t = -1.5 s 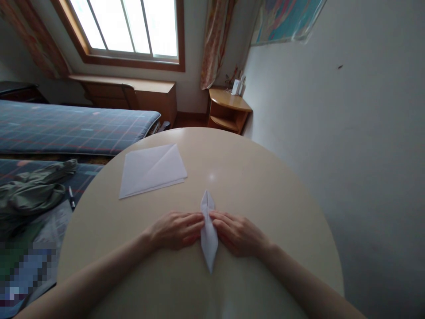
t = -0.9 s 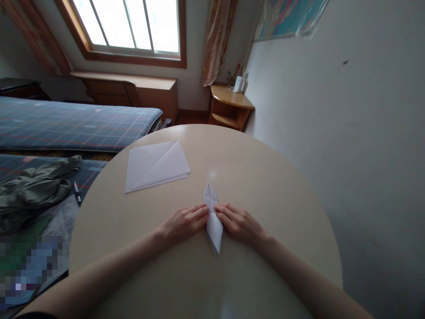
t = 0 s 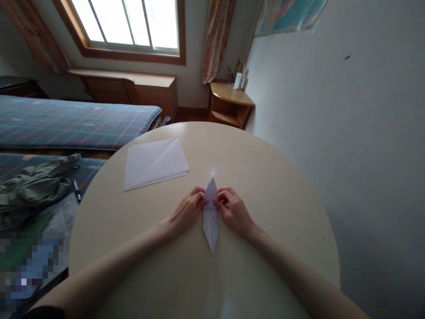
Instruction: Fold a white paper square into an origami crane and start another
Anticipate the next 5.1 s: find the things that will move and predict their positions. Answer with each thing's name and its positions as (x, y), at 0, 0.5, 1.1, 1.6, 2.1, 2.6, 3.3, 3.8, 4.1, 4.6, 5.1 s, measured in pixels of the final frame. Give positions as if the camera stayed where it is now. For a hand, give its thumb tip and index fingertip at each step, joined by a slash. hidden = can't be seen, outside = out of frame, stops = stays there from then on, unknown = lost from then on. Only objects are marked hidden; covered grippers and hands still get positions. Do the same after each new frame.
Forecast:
white origami paper crane: (211, 213) (209, 214) (209, 215) (209, 216) (210, 215) (212, 208) (214, 210) (221, 217) (213, 223) stops
left hand: (205, 200)/(206, 204) (205, 201)/(211, 196) (206, 203)/(212, 193) (207, 204)/(212, 192) (207, 204)/(211, 193) (209, 209)/(206, 197) (205, 203)/(209, 190) (206, 207)/(212, 202) (206, 213)/(210, 205) (204, 215)/(207, 216) (206, 223)/(206, 221)
right hand: (216, 200)/(217, 202) (215, 203)/(208, 192) (215, 208)/(209, 192) (214, 206)/(209, 190) (216, 202)/(214, 183) (217, 199)/(218, 201) (215, 206)/(217, 204) (219, 211)/(214, 201) (225, 213)/(218, 212) (221, 218)/(212, 216) (221, 221)/(215, 221)

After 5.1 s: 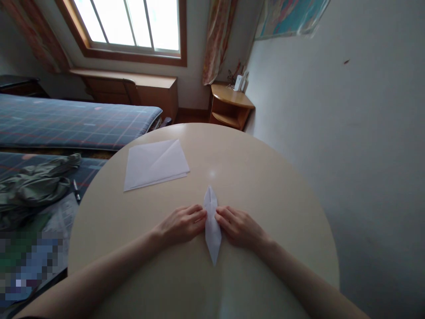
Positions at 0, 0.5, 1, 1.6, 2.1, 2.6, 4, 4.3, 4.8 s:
white origami paper crane: (212, 224) (212, 216) (212, 204) (213, 202) (210, 203) (213, 200) (215, 212) (215, 215) (214, 215)
left hand: (206, 224)/(206, 223) (207, 217)/(207, 220) (208, 212)/(208, 216) (206, 207)/(210, 203) (206, 206)/(207, 195) (205, 205)/(210, 196) (210, 206)/(213, 206) stops
right hand: (221, 223)/(214, 222) (221, 221)/(218, 226) (218, 213)/(217, 217) (217, 208)/(217, 215) (218, 209)/(210, 192) (213, 209)/(218, 190) (220, 210)/(221, 209) (220, 208)/(221, 212) (218, 209)/(217, 214)

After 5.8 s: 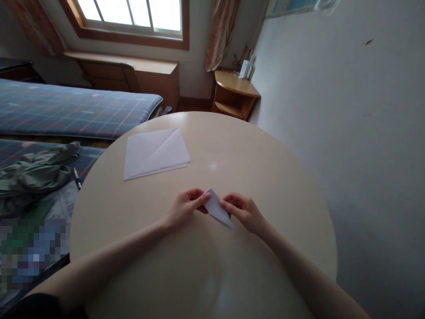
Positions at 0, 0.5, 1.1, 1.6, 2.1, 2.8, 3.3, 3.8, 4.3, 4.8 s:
white origami paper crane: (216, 208) (213, 204) (215, 214) (217, 214) (213, 203) (216, 205) (218, 191) (214, 190) (209, 192) (208, 187)
left hand: (211, 195)/(210, 201) (211, 197)/(212, 202) (216, 205)/(214, 211) (219, 214)/(218, 218) (212, 200)/(212, 206) (213, 200)/(208, 209) (211, 189)/(207, 191) (205, 187)/(201, 186) (213, 201)/(212, 191) (211, 197)/(209, 191)
right hand: (220, 204)/(221, 209) (220, 201)/(219, 207) (219, 203)/(219, 206) (222, 202)/(226, 208) (223, 202)/(226, 203) (224, 199)/(225, 207) (227, 183)/(226, 192) (222, 190)/(221, 193) (217, 197)/(217, 197) (213, 201)/(213, 194)

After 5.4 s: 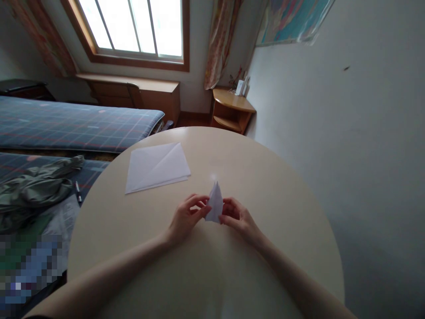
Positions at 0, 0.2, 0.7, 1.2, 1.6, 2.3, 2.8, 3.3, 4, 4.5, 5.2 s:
white origami paper crane: (214, 203) (217, 208) (220, 215) (221, 215) (219, 211) (217, 215) (217, 219) (217, 216) (217, 219) (213, 212) (216, 226)
left hand: (210, 208)/(211, 203) (211, 213)/(216, 205) (209, 222)/(227, 218) (211, 223)/(228, 220) (212, 216)/(216, 198) (215, 220)/(212, 218) (217, 219)/(210, 221) (208, 208)/(204, 204) (212, 217)/(211, 223) (203, 209)/(205, 209) (213, 223)/(207, 226)
right hand: (219, 217)/(219, 206) (216, 219)/(214, 209) (216, 219)/(211, 219) (221, 217)/(210, 218) (217, 217)/(215, 218) (223, 212)/(226, 216) (225, 210)/(226, 218) (223, 215)/(222, 219) (223, 210)/(221, 217) (229, 216)/(235, 215) (218, 224)/(215, 230)

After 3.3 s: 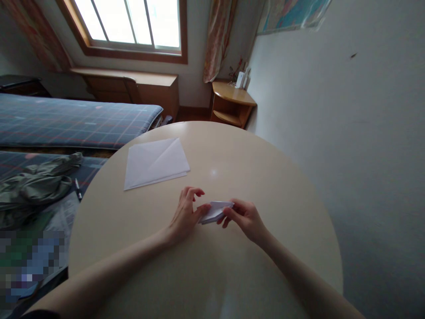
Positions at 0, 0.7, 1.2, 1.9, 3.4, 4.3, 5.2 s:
white origami paper crane: (216, 211) (216, 214) (212, 208) (215, 221) (216, 219) (216, 214) (212, 205)
left hand: (207, 203)/(203, 200) (211, 213)/(211, 218) (202, 205)/(205, 204) (212, 218)/(206, 221) (211, 212)/(201, 221) (209, 208)/(199, 218) (209, 205)/(210, 220)
right hand: (222, 210)/(221, 214) (222, 205)/(220, 212) (228, 211)/(234, 210) (217, 219)/(215, 225) (221, 216)/(225, 224) (227, 211)/(230, 219) (224, 203)/(226, 199)

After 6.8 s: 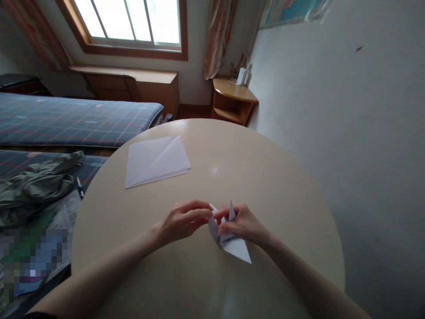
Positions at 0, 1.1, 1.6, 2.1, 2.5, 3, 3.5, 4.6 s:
white origami paper crane: (226, 236) (223, 231) (223, 232) (225, 231) (224, 229) (230, 221) (231, 217) (231, 218)
left hand: (210, 219)/(213, 217) (207, 216)/(211, 216) (207, 219)/(208, 218) (210, 220)/(212, 218) (212, 217)/(214, 218) (215, 215)/(212, 212) (220, 221)/(216, 212) (217, 218)/(214, 222)
right hand: (214, 231)/(213, 222) (213, 219)/(213, 220) (213, 220)/(213, 219) (214, 217)/(215, 218) (214, 217)/(213, 217) (221, 208)/(223, 210) (226, 205)/(227, 208) (222, 210)/(224, 212)

